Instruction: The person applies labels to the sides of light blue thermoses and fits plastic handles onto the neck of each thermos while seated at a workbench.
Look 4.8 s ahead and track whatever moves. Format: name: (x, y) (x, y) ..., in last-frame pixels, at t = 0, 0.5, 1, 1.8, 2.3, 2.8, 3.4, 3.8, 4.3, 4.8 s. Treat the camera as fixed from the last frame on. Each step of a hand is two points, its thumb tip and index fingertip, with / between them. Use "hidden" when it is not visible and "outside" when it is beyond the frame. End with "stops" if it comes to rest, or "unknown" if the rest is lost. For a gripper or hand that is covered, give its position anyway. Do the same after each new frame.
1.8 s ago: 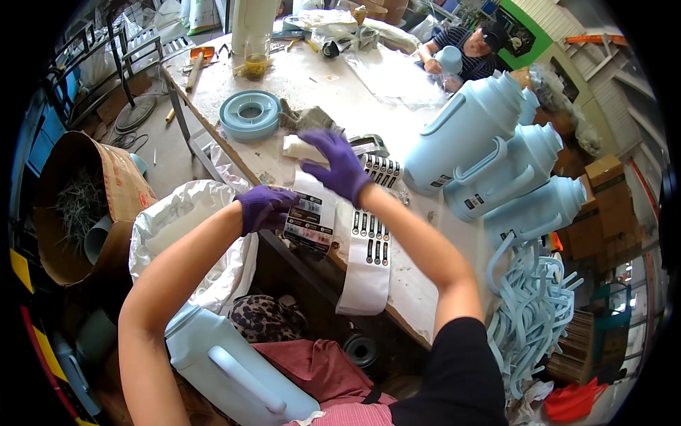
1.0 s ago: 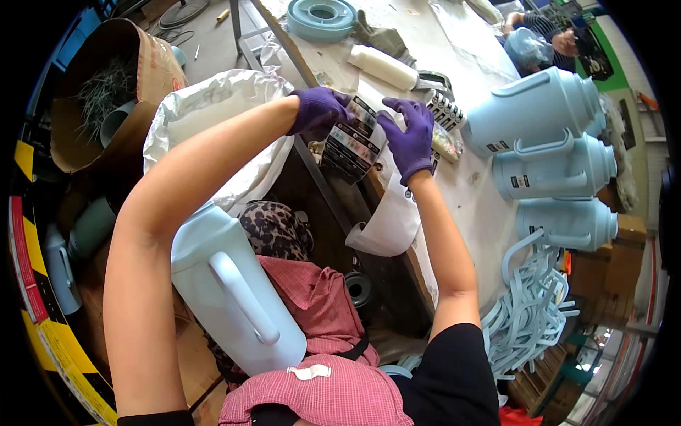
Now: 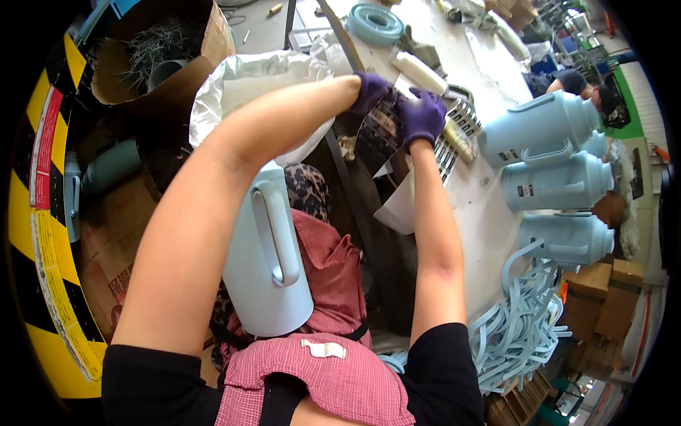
light blue thermos: (264, 250) (264, 250) (253, 241) (256, 231) (251, 227) (246, 258) (262, 243) (267, 249) stops
rectangular label: hidden (400, 121) (303, 301) (277, 304) (284, 296) hidden hidden hidden hidden hidden
narrow black logo label: hidden hidden hidden hidden hidden (435, 166) (438, 176) (289, 256) (251, 227) (255, 221)
left hand: (383, 109)/(386, 109) (388, 80)/(388, 81) (284, 323)/(261, 292) (278, 313)/(284, 308) (198, 145)/(212, 128) (195, 208)/(218, 181) (233, 147)/(232, 125) (234, 258)/(231, 238) (233, 230)/(228, 229) (235, 221)/(223, 224)
right hand: (402, 98)/(408, 95) (395, 133)/(401, 124) (308, 295)/(306, 267) (299, 280)/(291, 279) (441, 182)/(445, 171) (430, 156)/(432, 149) (435, 170)/(440, 165) (309, 254)/(308, 241) (262, 231)/(264, 224) (264, 224)/(269, 221)

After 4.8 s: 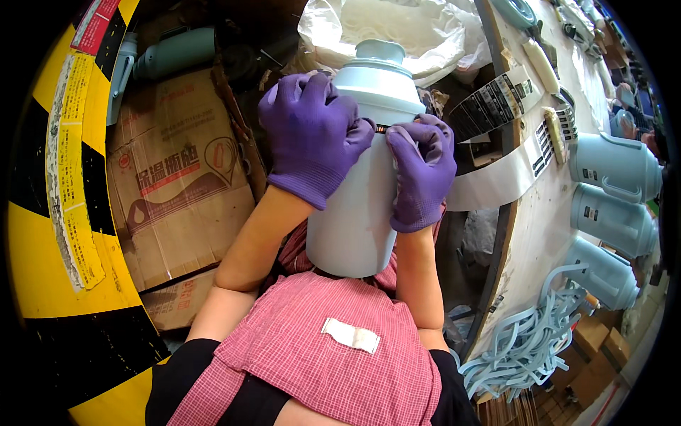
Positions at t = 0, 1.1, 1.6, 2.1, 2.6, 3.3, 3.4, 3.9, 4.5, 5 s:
light blue thermos: (360, 168) (337, 174) (361, 87) (372, 99) (407, 191) (380, 157) (345, 164) (371, 213) (413, 311) (378, 303)
narrow black logo label: (380, 129) (274, 145) (255, 79) (263, 132) (301, 184) hidden hidden hidden hidden hidden
round light blue base cap: hidden (405, 341) (413, 264) (458, 268) (517, 297) (459, 227) (421, 232) (419, 257) hidden hidden
light blue U-shaped handle: hidden hidden (560, 277) (560, 277) (560, 277) (560, 277) (557, 271) (542, 236) (614, 198) (581, 159)
left hand: (354, 122)/(337, 121) (334, 59)/(362, 37) (255, 36)/(274, 29) (266, 107)/(267, 82) (318, 142)/(324, 120) (220, 66)/outside (169, 73)/outside (271, 247)/(280, 29) (350, 349)/(374, 379) (344, 347)/(318, 284)
right hand: (392, 136)/(396, 135) (422, 337)/(427, 323) (431, 275)/(435, 261) (454, 290)/(471, 271) (479, 343)/(505, 303) (545, 252)/(563, 229) (550, 261)/(561, 259) (549, 238)/(550, 233) (552, 227)/(588, 207) (505, 249)/(557, 191)

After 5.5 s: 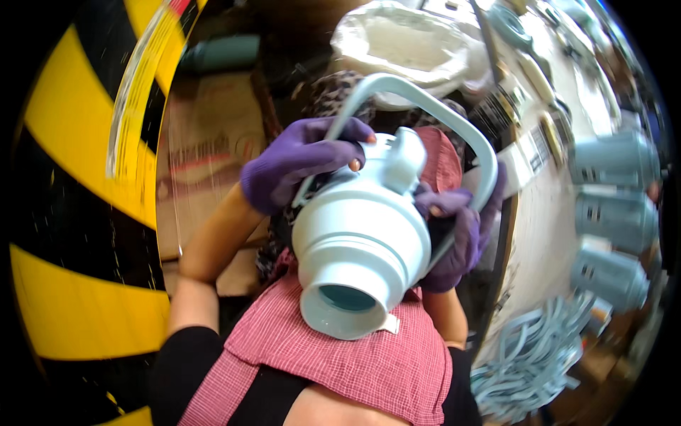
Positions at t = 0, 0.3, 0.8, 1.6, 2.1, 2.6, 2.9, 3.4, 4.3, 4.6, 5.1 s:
light blue thermos: (362, 234) (341, 242) (329, 234) (473, 93) (610, 233) (630, 214) (621, 216) hidden hidden (625, 204) (625, 204)
light blue thermos: hidden hidden hidden hidden hidden (171, 57) (171, 57) (171, 57) (247, 87) (272, 37) (262, 51)
light blue U-shaped handle: (426, 99) (421, 114) (425, 125) (306, 146) (605, 202) hidden hidden hidden hidden hidden hidden
thin plastic sprue: hidden hidden hidden hidden hidden hidden hidden hidden (248, 37) (328, 33) (319, 200)
left hand: (337, 152)/(355, 137) (354, 175)/(375, 154) (361, 168)/(384, 144) (366, 47)/(380, 21) (278, 126)/(282, 120) (265, 147)/(267, 139) (264, 163)/(268, 160) (213, 113)/(199, 108) (241, 138)/(223, 128) (293, 151)/(259, 99) (315, 141)/(315, 79)
right hand: (474, 211)/(498, 166) (479, 220)/(501, 171) (452, 205)/(471, 160) (495, 114)/(481, 94) (579, 243)/(592, 257) (597, 208)/(601, 222) (592, 187)/(602, 194) (474, 147)/(488, 132) (317, 47)/(329, 34) (311, 70)/(308, 24) (319, 155)/(301, 159)

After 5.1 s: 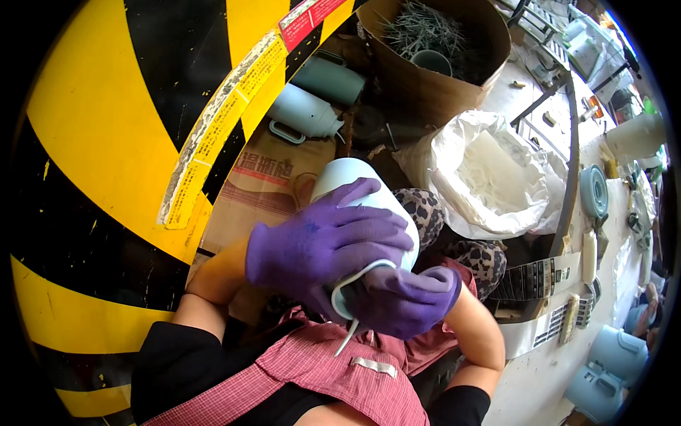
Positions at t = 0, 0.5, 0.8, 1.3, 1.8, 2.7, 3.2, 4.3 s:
light blue thermos: (367, 224) (460, 23) (403, 19) (362, 198) (493, 281) (443, 303) (445, 300) (445, 306)
translucent white sealing ring: hidden hidden hidden hidden (519, 218) (446, 292) (454, 287) (447, 292)
left hand: (370, 306)/(400, 257) (471, 61)/outside (425, 49)/outside (242, 161)/(242, 96) (448, 332)/(494, 256) (438, 323)/(442, 276) (439, 324)/(452, 275) (429, 321)/(436, 290)
right hand: (367, 295)/(351, 294) (512, 186)/(545, 149) (514, 186)/(515, 174) (467, 177)/(472, 176) (536, 230)/(520, 225) (461, 287)/(472, 270) (451, 312)/(454, 301) (448, 315)/(448, 304)

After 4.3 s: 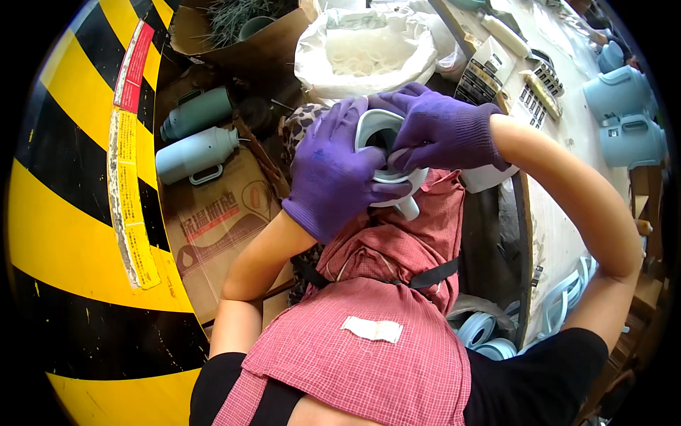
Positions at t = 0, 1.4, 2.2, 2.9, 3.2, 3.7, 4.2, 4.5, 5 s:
light blue thermos: (381, 154) (368, 153) (371, 155) (373, 159) (366, 154) (362, 156) (364, 169) (374, 164) (373, 155)
rectangular label: hidden (495, 73) (417, 225) (394, 219) (391, 213) (378, 222) hidden hidden hidden
narrow black logo label: hidden hidden hidden hidden hidden hidden (532, 127) (536, 131) (388, 148)
left hand: (395, 186)/(372, 156) (362, 51)/(360, 50) (383, 257)/(371, 207) (369, 232)/(380, 227) (368, 233)/(379, 225) (330, 64)/(338, 57) (334, 72)/(339, 63) (375, 51)/(372, 41) (367, 150)/(361, 134)
right hand: (403, 164)/(398, 159) (495, 65)/(503, 64) (428, 216)/(425, 190) (405, 212)/(418, 195) (420, 199)/(406, 209) (528, 119)/(532, 109) (530, 121)/(536, 114) (533, 125)/(537, 123) (408, 154)/(402, 141)

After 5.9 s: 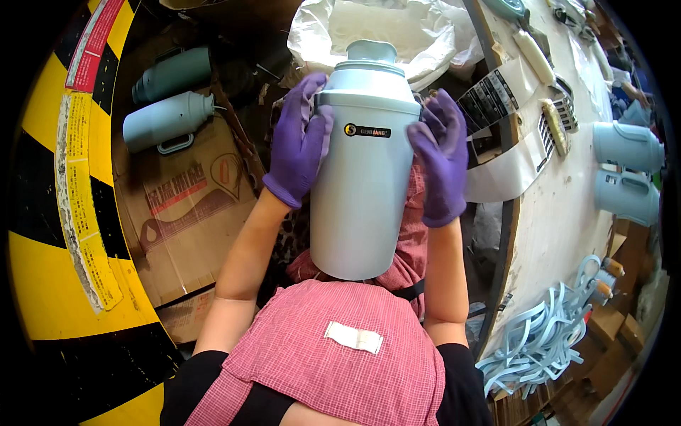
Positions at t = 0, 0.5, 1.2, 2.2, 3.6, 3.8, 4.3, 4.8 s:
light blue thermos: (362, 165) (333, 163) (389, 129) (389, 257) (367, 273) (363, 283) (333, 280) (385, 301)
narrow black logo label: (367, 131) (308, 97) (280, 89) hidden hidden hidden hidden hidden
round light blue base cap: hidden hidden (449, 349) (457, 251) hidden hidden hidden hidden
light blue U-shaped handle: hidden hidden hidden hidden (565, 87) (528, 54) (360, 132) (411, 149)
left hand: (340, 109)/(321, 73) (351, 25)/(362, 13) (296, 71)/(315, 46) (169, 318)/(134, 290) (343, 306)/(174, 203) (344, 313)/(174, 215) (255, 232)/(269, 161) (345, 249)/(366, 200)
right hand: (407, 124)/(435, 95) (488, 306)/(484, 296) (481, 367)/(488, 348) (484, 233)/(467, 222) (590, 216)/(602, 170) (559, 188)/(572, 140) (470, 166)/(448, 116) (479, 226)/(494, 165)

